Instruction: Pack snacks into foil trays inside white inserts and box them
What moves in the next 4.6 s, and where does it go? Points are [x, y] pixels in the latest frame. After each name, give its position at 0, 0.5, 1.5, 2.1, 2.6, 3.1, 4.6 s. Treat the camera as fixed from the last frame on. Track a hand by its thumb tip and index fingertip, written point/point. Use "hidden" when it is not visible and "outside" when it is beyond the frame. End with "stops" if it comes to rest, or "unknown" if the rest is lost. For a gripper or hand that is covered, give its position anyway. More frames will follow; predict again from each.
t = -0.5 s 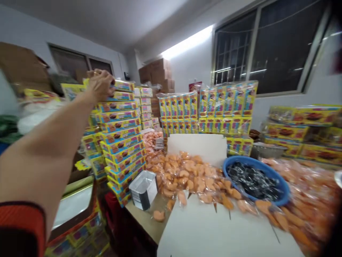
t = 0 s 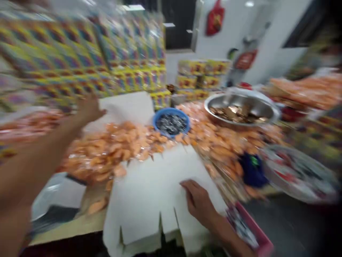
orange snack in clear wrapper: hidden hidden [275, 192] [144, 163] [161, 145] [183, 135] hidden
orange snack in clear wrapper: hidden hidden hidden [186, 122] [143, 112] hidden hidden
right hand: [191, 197]/[181, 190] [238, 187]/[228, 175] [279, 199]/[275, 205] [155, 173]/[157, 172] [164, 152]/[170, 155] [189, 140]/[187, 143] [249, 133]/[247, 128]

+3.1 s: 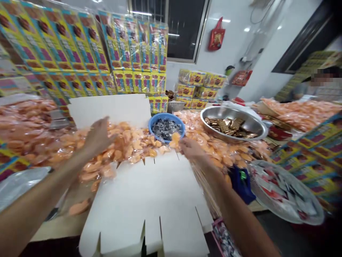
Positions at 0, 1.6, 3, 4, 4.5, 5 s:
left hand: [119, 133]/[114, 122] [206, 156]/[208, 153] [216, 190]/[217, 179] [193, 131]/[193, 130] [196, 120]/[197, 115] unknown
right hand: [181, 145]/[179, 148] [238, 144]/[237, 139] [228, 147]/[229, 147] [245, 146]/[250, 138] [221, 151]/[212, 144] [208, 152]/[202, 148]

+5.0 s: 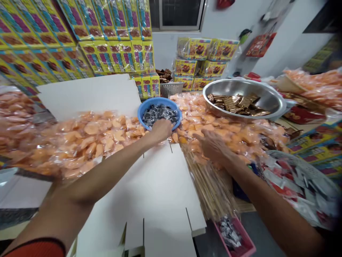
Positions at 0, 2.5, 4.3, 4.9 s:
right hand: [207, 143]/[200, 138] [292, 207]/[289, 208] [199, 112]/[195, 107] [201, 139]/[198, 135]

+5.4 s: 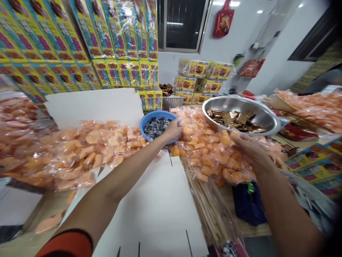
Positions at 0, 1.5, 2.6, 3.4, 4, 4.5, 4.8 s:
orange snack in clear wrapper: hidden hidden hidden hidden hidden [188, 136] [155, 124]
orange snack in clear wrapper: hidden hidden hidden hidden [221, 133] [211, 133] hidden
left hand: [183, 130]/[184, 128] [152, 150]/[157, 151] [193, 141]/[193, 141] [154, 137]/[154, 135] [187, 131]/[188, 130] [188, 134]/[187, 131] [161, 123]/[153, 121]

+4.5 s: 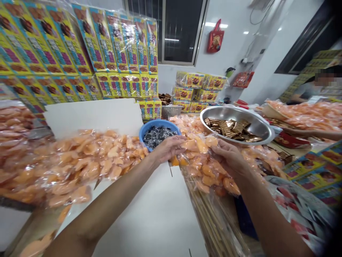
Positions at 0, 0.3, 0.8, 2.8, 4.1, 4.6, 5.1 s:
orange snack in clear wrapper: [188, 145] [156, 133] [150, 139] hidden hidden hidden hidden
left hand: [188, 144]/[187, 141] [162, 133]/[154, 131] [148, 138]/[147, 137] [197, 136]/[198, 124] [183, 153]/[185, 144] [183, 151]/[179, 148] unknown
right hand: [208, 148]/[207, 144] [222, 150]/[221, 150] [198, 143]/[198, 144] [247, 169]/[250, 176] [194, 160]/[193, 156] [193, 158]/[194, 157] [196, 145]/[196, 141]

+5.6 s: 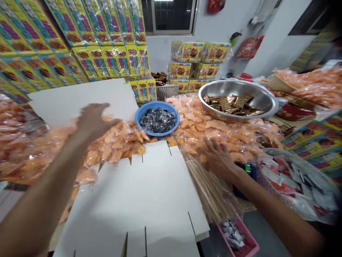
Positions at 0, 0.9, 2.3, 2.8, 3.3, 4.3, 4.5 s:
left hand: [121, 120]/[112, 108] [146, 107]/[144, 97] [184, 123]/[183, 118] [138, 126]/[131, 115] [204, 153]/[211, 137] [188, 151]/[190, 150] [189, 141]/[190, 141]
right hand: [208, 160]/[200, 150] [244, 146]/[232, 131] [246, 139]/[248, 133] [203, 127]/[199, 116] [228, 155]/[225, 138] [229, 160]/[223, 161] [218, 156]/[217, 154]

